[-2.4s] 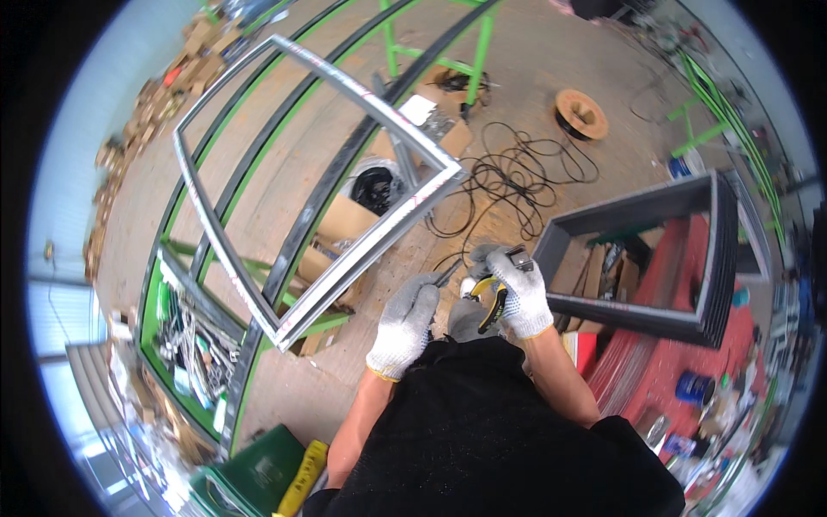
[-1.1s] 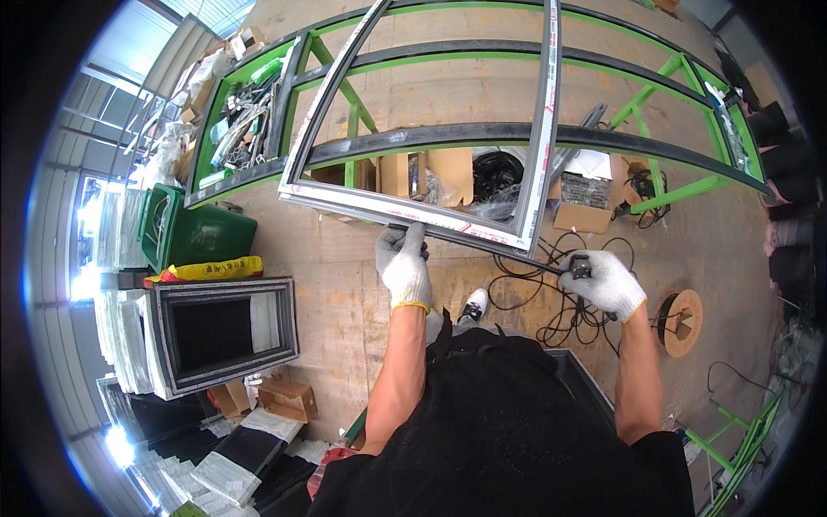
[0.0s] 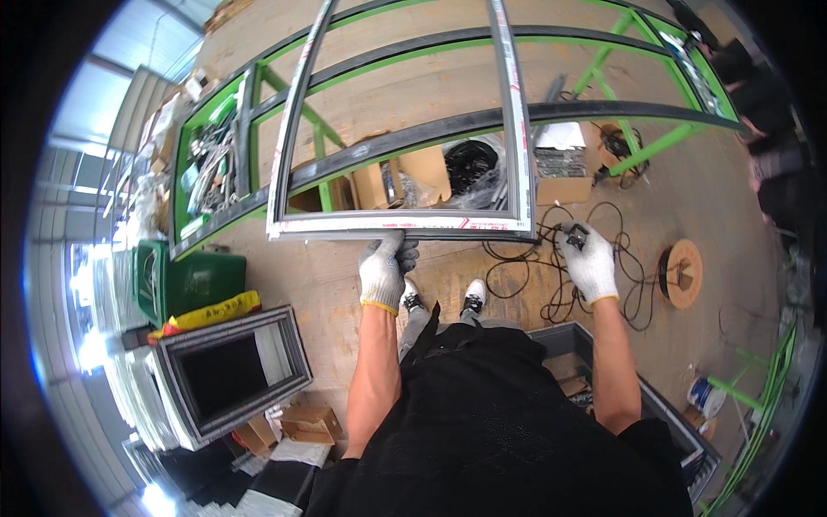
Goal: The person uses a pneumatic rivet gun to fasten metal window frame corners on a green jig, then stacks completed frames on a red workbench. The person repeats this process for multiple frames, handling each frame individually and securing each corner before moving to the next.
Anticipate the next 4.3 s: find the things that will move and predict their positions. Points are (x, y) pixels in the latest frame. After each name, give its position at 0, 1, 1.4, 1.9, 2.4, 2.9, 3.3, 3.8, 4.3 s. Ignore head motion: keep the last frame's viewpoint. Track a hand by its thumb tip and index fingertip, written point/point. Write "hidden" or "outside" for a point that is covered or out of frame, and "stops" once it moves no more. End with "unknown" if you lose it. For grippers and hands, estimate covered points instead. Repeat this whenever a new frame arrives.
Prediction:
gray metal window frame with white tape: (403, 97) (420, 118) (420, 118) (363, 110) (310, 120) (337, 106) (377, 104) (356, 116) (356, 116)
yellow and black handled cutters: (576, 240) (547, 272) (527, 267) (489, 299) (398, 163) (397, 198) (379, 265) (413, 309) (347, 267)
long black rubber seal strip: (478, 239) (487, 242) (478, 244) (371, 282) (361, 281) (341, 299) (340, 283) (340, 269) (318, 259)
left hand: (395, 227)/(401, 232) (413, 237)/(415, 244) (410, 235)/(412, 242) (289, 235)/(293, 240) (321, 281)/(339, 278) (301, 286)/(313, 290) (306, 255)/(318, 261) (317, 268)/(329, 263) (314, 277)/(319, 267)
right hand: (566, 242)/(567, 233) (548, 236)/(547, 244) (541, 237)/(541, 239) (467, 311)/(471, 301) (403, 168)/(391, 143) (401, 203)/(396, 182) (366, 284)/(355, 257) (401, 331)/(404, 309) (349, 280)/(349, 257)

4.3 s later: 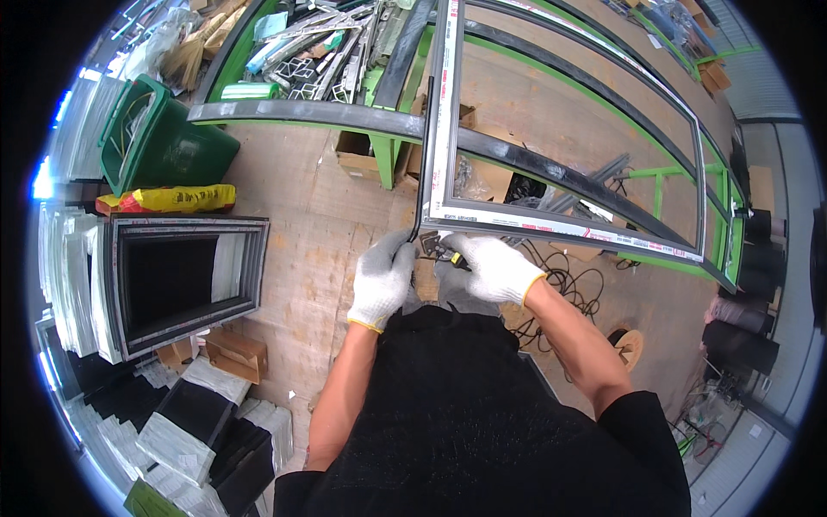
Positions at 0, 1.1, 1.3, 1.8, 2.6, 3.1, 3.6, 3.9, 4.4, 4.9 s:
yellow and black handled cutters: (448, 253) (444, 258) (472, 282) (469, 143) (414, 174) (406, 191) (399, 195) (401, 189) (397, 198) (393, 201)
long black rubber seal strip: (417, 226) (423, 219) (425, 215) (422, 234) (417, 223) (424, 210) (423, 212) (419, 207) stops
left hand: (407, 246)/(408, 233) (412, 236)/(416, 233) (413, 234)/(414, 235) (437, 259)/(440, 249) (444, 217)/(449, 224) (443, 215)/(442, 220) (444, 215)/(442, 218) (428, 211)/(431, 213) stops
right hand: (451, 271)/(450, 242) (457, 276)/(451, 268) (483, 303)/(475, 289) (460, 171)/(460, 159) (420, 182)/(405, 178) (416, 187)/(407, 172) (418, 200)/(389, 199) (418, 190)/(396, 187) (418, 200)/(404, 182) (412, 201)/(399, 185)

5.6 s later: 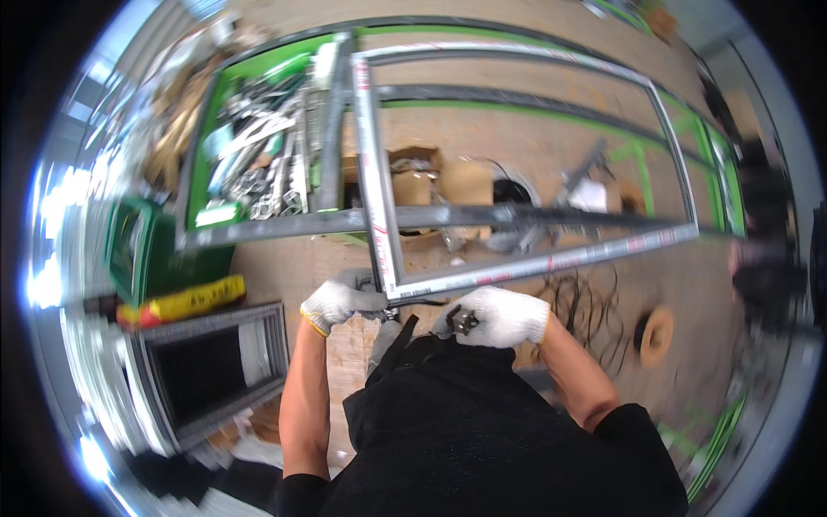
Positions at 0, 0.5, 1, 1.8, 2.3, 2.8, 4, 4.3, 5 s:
gray metal window frame with white tape: (523, 155) (536, 202) (493, 205) (465, 217) (458, 223) (498, 217) (574, 213) (561, 204) (554, 203)
yellow and black handled cutters: (463, 321) (423, 324) (554, 312) (433, 333) (452, 341) (454, 321) (634, 287) (634, 296) (614, 295)
long black rubber seal strip: (411, 302) (443, 311) (452, 309) (377, 326) (392, 325) (391, 316) (578, 285) (585, 284) (572, 286)
left hand: (386, 301)/(388, 294) (391, 315)/(392, 308) (315, 327)/(319, 320) (317, 330)/(323, 321) (315, 312)/(326, 321) (289, 292)/(297, 292) (482, 304)/(471, 283) (486, 307)/(475, 288) (482, 306)/(470, 283)
right hand: (460, 337)/(445, 327) (404, 315)/(410, 305) (566, 285)/(573, 283) (417, 316)/(423, 308) (451, 311)/(451, 311) (441, 309)/(449, 304) (630, 275)/(630, 274) (644, 272)/(637, 276) (624, 276)/(623, 275)

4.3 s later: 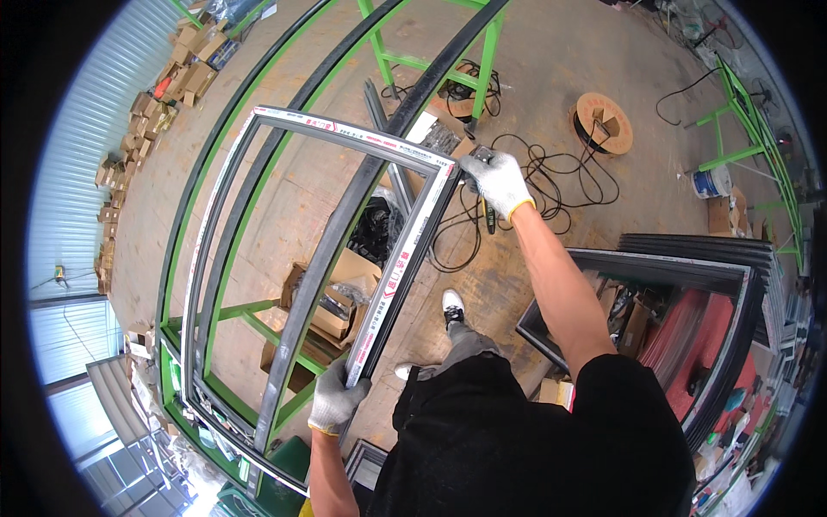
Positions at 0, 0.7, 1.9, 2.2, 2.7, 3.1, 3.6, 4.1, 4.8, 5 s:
gray metal window frame with white tape: (304, 278) (302, 282) (323, 198) (343, 180) (335, 212) (340, 217) (334, 230) (311, 207) stops
yellow and black handled cutters: (486, 187) (461, 222) (472, 320) (493, 314) (457, 374) (459, 398) (433, 391) (379, 399) stops
long black rubber seal strip: (416, 265) (410, 279) (427, 341) (433, 376) (397, 383) (397, 390) (373, 401) (346, 405) stops
left hand: (369, 382)/(356, 373) (368, 381)/(354, 369) (376, 325)/(389, 322) (417, 359)/(419, 353) (342, 389)/(355, 378) (349, 393)/(366, 396) (344, 411)/(355, 399) (351, 420)/(348, 406) (348, 422)/(346, 406) (345, 416)/(351, 407)
right hand: (460, 162)/(466, 169) (445, 199)/(447, 195) (463, 338)/(456, 310) (481, 326)/(488, 306) (443, 386)/(437, 378) (440, 399)/(426, 391) (451, 405)/(427, 385) (396, 404)/(376, 390) (383, 407)/(374, 392) (388, 409)/(383, 399)

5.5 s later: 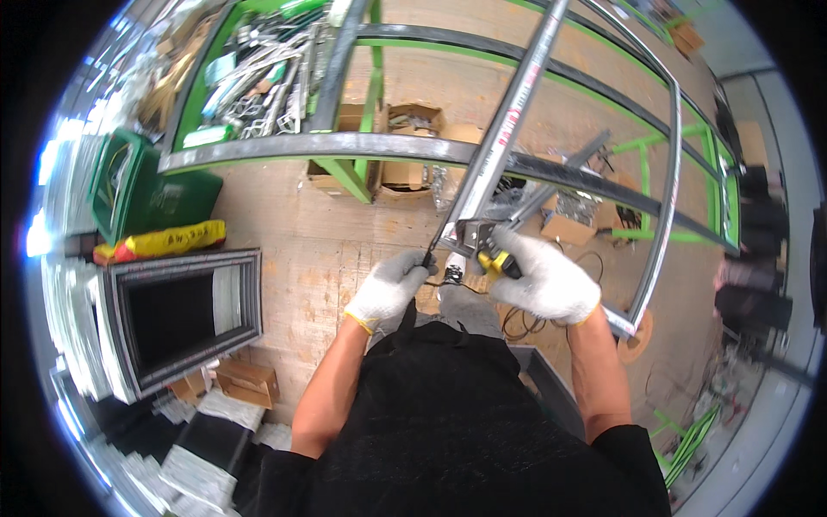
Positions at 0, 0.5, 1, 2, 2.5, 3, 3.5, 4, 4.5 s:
gray metal window frame with white tape: (588, 142) (588, 142) (588, 142) (588, 142) (588, 142) (588, 142) (588, 142) (597, 145) (585, 176)
yellow and black handled cutters: (490, 253) (432, 216) (423, 212) (428, 219) (441, 186) (447, 183) (450, 181) (566, 260) (471, 337)
long black rubber seal strip: (432, 248) (432, 242) (432, 234) (436, 237) (448, 215) (466, 204) (448, 223) (455, 264) (460, 259)
left hand: (425, 269)/(429, 263) (445, 261)/(440, 259) (440, 244)/(437, 243) (444, 234)/(451, 237) (437, 224)/(432, 214) (460, 216)/(453, 224) (443, 213)/(440, 223) (450, 229)/(442, 240) (446, 230)/(441, 235)
right hand: (493, 286)/(479, 242) (446, 217)/(436, 209) (438, 229)/(425, 216) (446, 222)/(432, 210) (462, 185)/(449, 174) (472, 183)/(459, 170) (465, 187)/(458, 172) (552, 269)/(547, 248) (454, 339)/(461, 332)

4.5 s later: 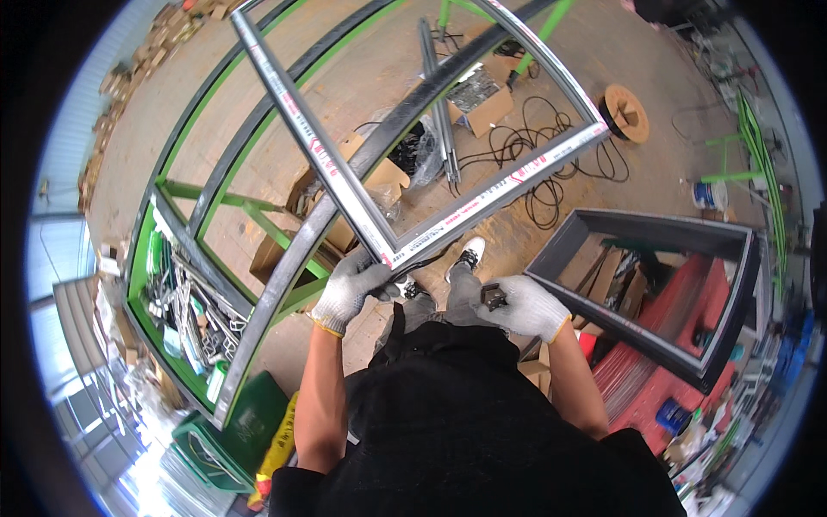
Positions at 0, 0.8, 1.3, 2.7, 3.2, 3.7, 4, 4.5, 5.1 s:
gray metal window frame with white tape: (413, 97) (442, 95) (434, 75) (445, 84) (421, 112) (422, 95) (370, 118) (347, 121) (283, 136)
yellow and black handled cutters: (494, 297) (465, 252) (591, 159) (533, 213) (531, 243) (491, 252) (432, 305) (480, 288) (451, 291)
long black rubber seal strip: (420, 262) (480, 229) (500, 203) (479, 226) (470, 242) (461, 238) (478, 262) (444, 294) (421, 332)
left hand: (385, 262)/(390, 264) (415, 274)/(414, 264) (395, 284)/(396, 282) (384, 288)/(386, 285) (374, 272)/(388, 277) (373, 300)/(384, 280) (379, 293)/(388, 270) (402, 291)/(409, 286) (351, 307)/(362, 301)
right hand: (483, 314)/(484, 301) (442, 253)/(458, 235) (581, 140)/(585, 141) (534, 179)/(530, 180) (523, 202)/(524, 206) (493, 214)/(493, 213) (428, 313)/(424, 297) (477, 306)/(465, 284) (450, 309)/(448, 291)

